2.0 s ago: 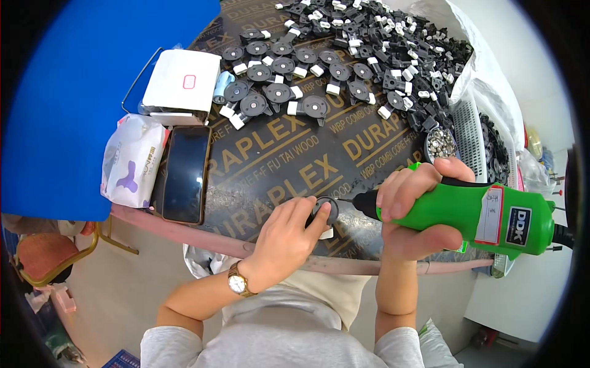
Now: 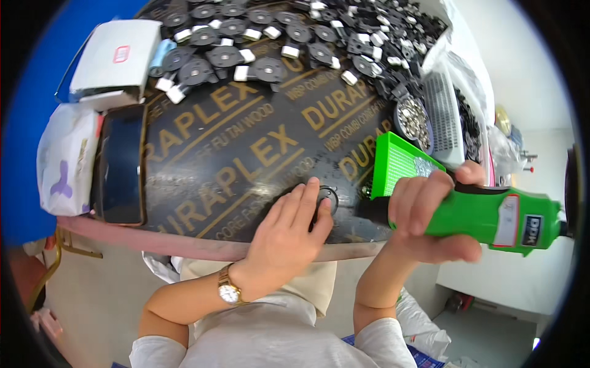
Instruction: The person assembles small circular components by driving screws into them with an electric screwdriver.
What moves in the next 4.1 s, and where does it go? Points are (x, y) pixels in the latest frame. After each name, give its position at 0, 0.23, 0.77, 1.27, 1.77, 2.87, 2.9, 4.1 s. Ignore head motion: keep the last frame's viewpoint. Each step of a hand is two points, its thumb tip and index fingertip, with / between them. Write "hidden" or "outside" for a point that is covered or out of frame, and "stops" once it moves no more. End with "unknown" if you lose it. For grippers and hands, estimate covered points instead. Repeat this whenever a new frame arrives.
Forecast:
green electric screwdriver: (472, 218) (493, 239) (479, 234) (476, 224) (463, 225) (454, 216) (460, 213) (475, 230)
black round component with white tab: (323, 201) (316, 200) (312, 200) (313, 199) (326, 195) (325, 195) (328, 195) (297, 199)
left hand: (318, 227)/(326, 203) (312, 233)/(325, 200) (305, 229)/(320, 199) (308, 229)/(324, 195) (321, 223)/(327, 196) (320, 223)/(330, 201) (320, 222)/(329, 200) (301, 221)/(296, 208)
right hand: (478, 265)/(470, 156) (494, 280)/(502, 192) (473, 272)/(476, 198) (469, 255)/(467, 190) (472, 284)/(477, 166) (419, 206)/(444, 145) (455, 225)/(457, 148) (476, 251)/(471, 193)

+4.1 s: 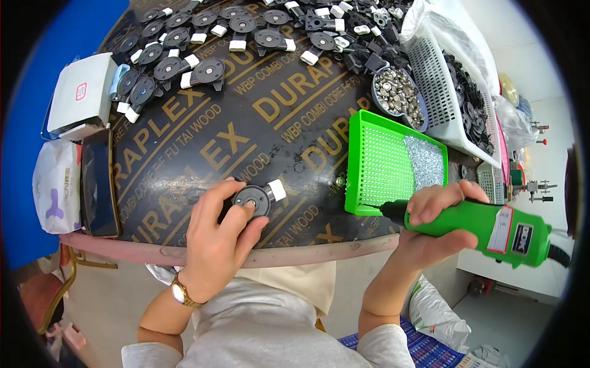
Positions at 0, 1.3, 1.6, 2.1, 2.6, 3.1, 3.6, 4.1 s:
green electric screwdriver: (475, 226) (353, 232) (387, 244) (488, 270) (474, 227) (471, 224) (473, 224) (450, 230)
black round component with white tab: (252, 201) (275, 206) (276, 204) (284, 237) hidden hidden hidden hidden
black round component with white tab: (208, 71) (208, 71) (208, 71) (208, 71) (208, 71) (208, 71) (207, 70) (272, 208)
left hand: (261, 224)/(249, 211) (282, 238)/(278, 211) (284, 235)/(280, 211) (277, 267)/(283, 246) (156, 250)/(163, 252) (172, 286)/(176, 279) (208, 103)/(215, 70) (262, 229)/(278, 207)
right hand: (474, 257)/(468, 174) (275, 254)/(359, 119) (350, 300)/(392, 123) (481, 331)/(509, 213) (477, 269)/(474, 174) (473, 267)/(466, 174) (472, 244)/(468, 171) (479, 325)/(468, 122)

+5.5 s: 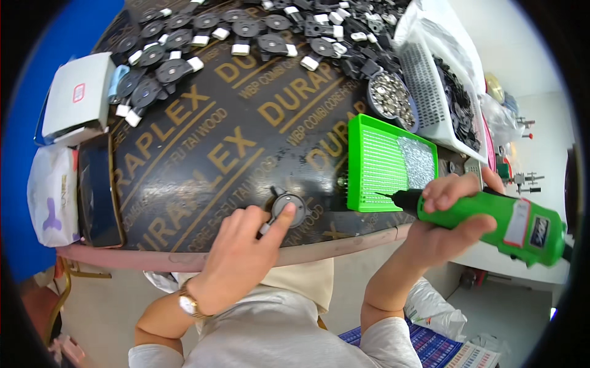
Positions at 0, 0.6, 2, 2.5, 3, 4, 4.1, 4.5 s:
green electric screwdriver: (489, 219) (471, 204) (413, 222) (443, 225) (466, 232) (472, 209) (470, 205) (474, 238)
black round component with white tab: (289, 210) (292, 202) (293, 204) (300, 206) (324, 216) (271, 203) (272, 203) (292, 206)
left hand: (269, 238)/(293, 206) (284, 240)/(297, 202) (300, 238)/(302, 207) (299, 240)/(307, 210) (304, 246)/(324, 219) (270, 228)/(265, 215) (276, 227)/(271, 213) (279, 234)/(290, 210)
right hand: (498, 233)/(489, 161) (475, 214)/(461, 162) (373, 239)/(385, 137) (445, 307)/(441, 144) (452, 304)/(450, 225) (472, 233)/(461, 161) (467, 226)/(458, 158) (489, 299)/(495, 181)

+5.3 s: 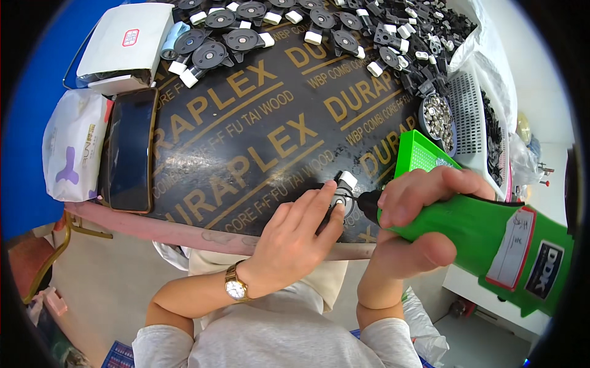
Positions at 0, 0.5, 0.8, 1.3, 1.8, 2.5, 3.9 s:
green electric screwdriver: (475, 235) (481, 247) (505, 245) (495, 232) (493, 231) (496, 222) (499, 236)
black round component with white tab: (337, 201) (340, 198) (318, 217) hidden hidden hidden hidden
black round component with white tab: (345, 40) (345, 40) (345, 40) (345, 40) (345, 40) (345, 40) (334, 143)
left hand: (325, 228)/(339, 207) (341, 223)/(338, 208) (321, 247)/(319, 226) (176, 233)/(171, 226) (191, 261)/(183, 242) (324, 106)/(340, 74) (316, 164)/(334, 148)
right hand: (407, 284)/(459, 161) (475, 309)/(496, 182) (511, 268)/(515, 199) (495, 247)/(496, 190) (496, 242)/(493, 190) (495, 226)/(493, 184) (494, 258)/(496, 189)

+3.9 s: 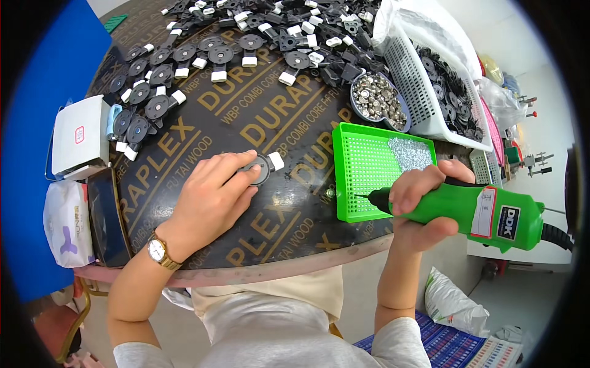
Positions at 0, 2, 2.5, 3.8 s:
green electric screwdriver: (463, 209) (365, 135) (471, 173) (431, 192)
black round component with white tab: (254, 169) (269, 183) (270, 184) (285, 193)
left hand: (250, 192)/(255, 174) (269, 212)/(278, 187) (268, 213)/(274, 187) (275, 222)/(288, 197)
right hand: (458, 240)/(445, 152) (265, 138)/(306, 106) (480, 202)/(446, 103) (460, 270)/(404, 106)

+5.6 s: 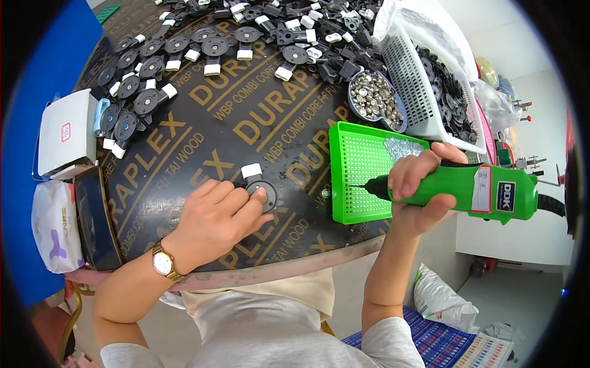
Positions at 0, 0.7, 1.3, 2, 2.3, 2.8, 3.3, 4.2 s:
green electric screwdriver: (461, 189) (469, 214) (417, 214) (394, 235) (422, 205) (416, 229) (398, 254) (465, 204)
black round component with white tab: (260, 196) (270, 203) (272, 206) (279, 206) (279, 219) (277, 222) (279, 222) (222, 323)
left hand: (259, 217)/(261, 196) (273, 226)/(266, 207) (271, 228)/(268, 211) (276, 229)/(275, 208) (270, 229)/(275, 218) (266, 229)/(270, 226) (265, 231)/(274, 228) (220, 327)/(229, 314)
right hand: (456, 208)/(440, 136) (495, 251)/(472, 150) (441, 293)/(393, 134) (307, 248)/(355, 151) (427, 263)/(395, 123) (424, 307)/(391, 151) (329, 316)/(366, 176) (463, 214)/(449, 149)

